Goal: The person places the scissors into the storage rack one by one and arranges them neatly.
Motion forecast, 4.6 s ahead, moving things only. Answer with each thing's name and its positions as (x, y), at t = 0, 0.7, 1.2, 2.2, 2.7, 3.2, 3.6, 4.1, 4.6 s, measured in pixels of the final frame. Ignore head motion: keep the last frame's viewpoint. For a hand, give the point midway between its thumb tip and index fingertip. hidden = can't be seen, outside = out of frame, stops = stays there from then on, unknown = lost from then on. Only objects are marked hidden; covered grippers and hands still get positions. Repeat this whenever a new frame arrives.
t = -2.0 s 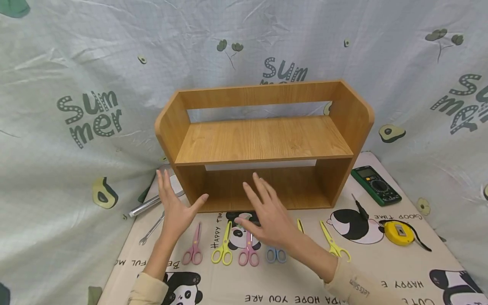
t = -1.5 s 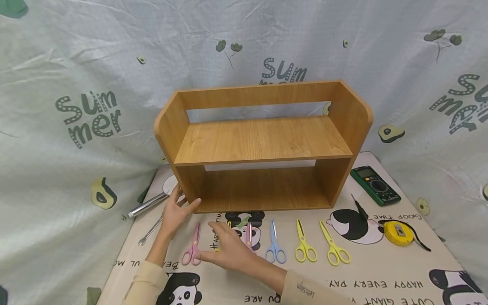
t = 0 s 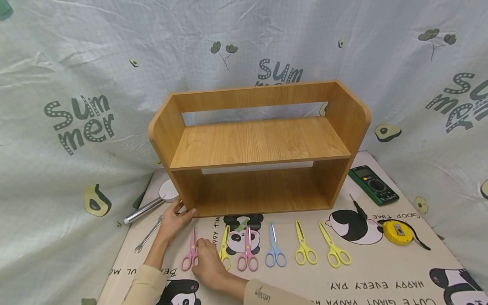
pink craft scissors: (192, 252) (190, 254) (189, 254) (189, 251) (184, 252) (182, 216) (184, 173) (183, 147) (184, 151)
right hand: (192, 258) (190, 262) (188, 261) (189, 254) (185, 255) (187, 220) (189, 178) (183, 149) (180, 152)

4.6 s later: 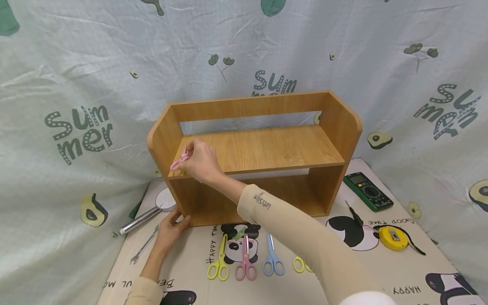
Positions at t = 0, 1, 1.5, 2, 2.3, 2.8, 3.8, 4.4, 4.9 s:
right hand: (179, 159) (181, 165) (179, 165) (181, 165) (177, 157) (191, 189) (218, 262) stops

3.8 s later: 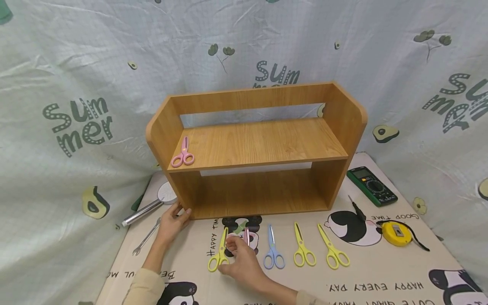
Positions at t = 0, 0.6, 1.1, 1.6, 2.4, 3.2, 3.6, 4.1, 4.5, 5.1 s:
yellow craft scissors: (221, 252) (221, 252) (220, 252) (221, 251) (218, 252) (218, 247) (218, 241) (214, 206) (212, 165) (208, 143)
right hand: (218, 256) (221, 259) (221, 258) (222, 255) (218, 257) (218, 252) (218, 246) (215, 212) (211, 169) (206, 151)

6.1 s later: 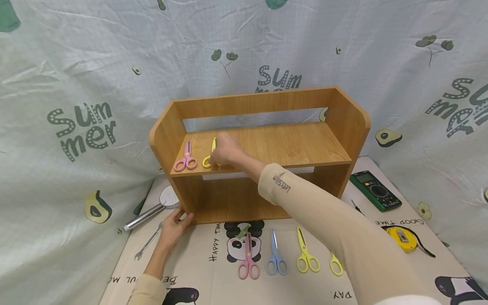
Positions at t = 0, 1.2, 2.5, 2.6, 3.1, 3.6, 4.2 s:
right hand: (212, 161) (213, 161) (242, 236) (245, 244) (247, 268) stops

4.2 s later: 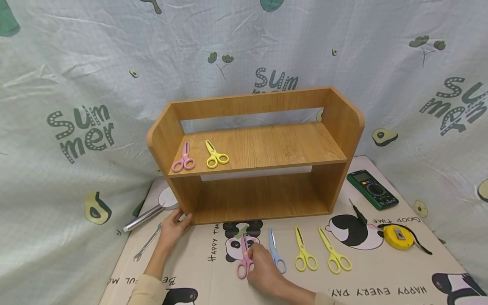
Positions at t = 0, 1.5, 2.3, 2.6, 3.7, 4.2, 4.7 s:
pink craft scissors: (245, 257) (244, 250) (241, 238) (244, 222) (241, 146) (241, 150) (241, 151)
right hand: (248, 266) (244, 255) (243, 244) (247, 227) (239, 149) (240, 154) (245, 154)

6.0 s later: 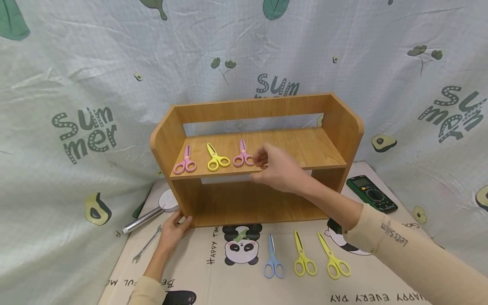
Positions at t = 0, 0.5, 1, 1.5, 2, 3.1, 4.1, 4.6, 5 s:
light blue craft scissors: (273, 258) (273, 258) (273, 258) (274, 258) (275, 257) (274, 252) (272, 221) (271, 172) (271, 151)
right hand: (249, 171) (270, 220) (273, 253) (271, 266) (272, 266) (273, 260) (274, 228) (272, 178) (271, 156)

